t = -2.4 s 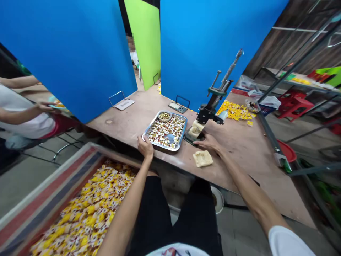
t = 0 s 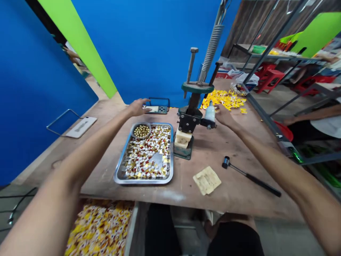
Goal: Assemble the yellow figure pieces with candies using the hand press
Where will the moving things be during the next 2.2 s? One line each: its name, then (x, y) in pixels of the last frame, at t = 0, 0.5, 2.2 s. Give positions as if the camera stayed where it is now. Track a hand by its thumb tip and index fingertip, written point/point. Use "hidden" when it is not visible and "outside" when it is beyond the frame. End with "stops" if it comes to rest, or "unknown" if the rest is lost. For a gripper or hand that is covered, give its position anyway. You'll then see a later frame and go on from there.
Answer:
beige square mold block: (207, 180) (201, 177) (192, 171)
black-handled mallet: (249, 176) (249, 176) (232, 171)
metal tray of small candies: (146, 153) (148, 148) (147, 163)
left hand: (150, 111)/(147, 105) (127, 158)/(126, 157) (198, 181)/(189, 158)

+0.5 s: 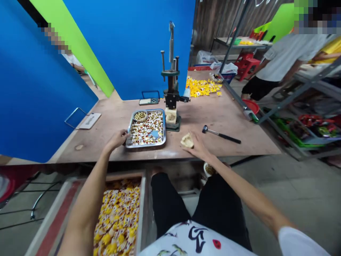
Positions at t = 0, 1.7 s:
beige square mold block: (187, 141) (180, 137)
black-handled mallet: (221, 135) (208, 134)
left hand: (131, 134)/(131, 135) (184, 141)/(176, 127)
right hand: (183, 149)/(188, 131) (214, 137)/(212, 136)

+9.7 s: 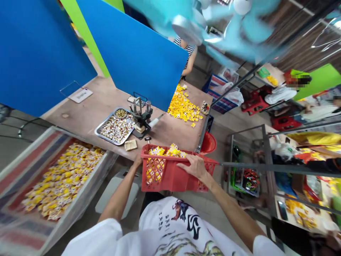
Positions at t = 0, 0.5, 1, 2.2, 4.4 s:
red plastic basket: (177, 171) (177, 160) (175, 143) (172, 148) outside
batch of yellow figure pieces: (166, 153) (165, 155) (168, 140) (170, 120) (174, 133)
right hand: (179, 163)/(184, 160) (182, 146)/(190, 150) (176, 122)/(184, 128) (169, 123)/(180, 128) outside

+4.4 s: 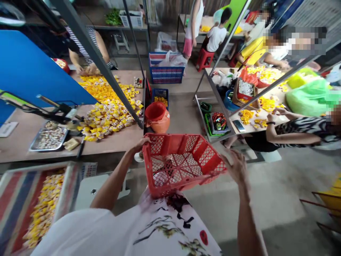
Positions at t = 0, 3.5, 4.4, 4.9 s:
gray plastic stool: (96, 191) (96, 191) (92, 191) (85, 185)
left hand: (151, 141)/(153, 139) (113, 210)/(115, 208) (104, 185)/(97, 189) unknown
right hand: (221, 157)/(222, 153) (82, 140)/(79, 135) (92, 136)/(91, 133) (93, 149)/(91, 144)

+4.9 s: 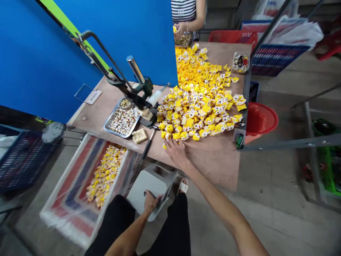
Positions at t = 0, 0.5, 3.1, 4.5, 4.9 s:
gray plastic stool: (140, 186) (135, 178) hidden hidden hidden
hand press with lever: (136, 91) (136, 91) (136, 91) (114, 97) (141, 90)
yellow and white figure piece: hidden hidden (139, 119) (136, 121) (130, 129)
yellow and white figure piece: hidden (158, 137) (156, 143) stops
right hand: (165, 149)/(163, 141) (153, 138)/(160, 136) (171, 82)/(169, 86) (87, 128)/(106, 125) (152, 101)/(162, 98)

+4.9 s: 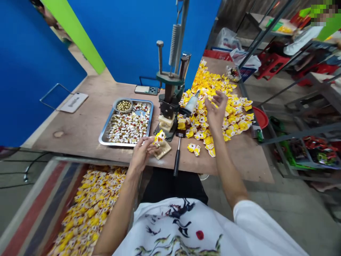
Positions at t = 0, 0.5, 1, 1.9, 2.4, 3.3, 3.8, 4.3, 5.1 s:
black-handled mallet: (177, 155) (177, 155) (177, 155) (177, 155) (177, 155) (178, 156) (174, 155) (178, 147) (182, 161)
yellow and white figure piece: (159, 138) (161, 150) (159, 150) (158, 150) (159, 153) (160, 150) (160, 150) (158, 151) (119, 154)
left hand: (155, 138)/(152, 139) (158, 145)/(152, 150) (155, 148)/(153, 153) (138, 130)/(137, 131) (154, 148)/(151, 152) (155, 147)/(153, 149) (154, 147)/(154, 148) (155, 147)/(152, 150) (122, 161)/(112, 156)
right hand: (205, 98)/(210, 96) (163, 149)/(159, 143) (161, 148)/(158, 145) (161, 151)/(159, 147) (154, 147)/(155, 147) (177, 154)/(179, 142) (175, 158)/(172, 150) (181, 153)/(176, 140) (187, 151)/(188, 143)

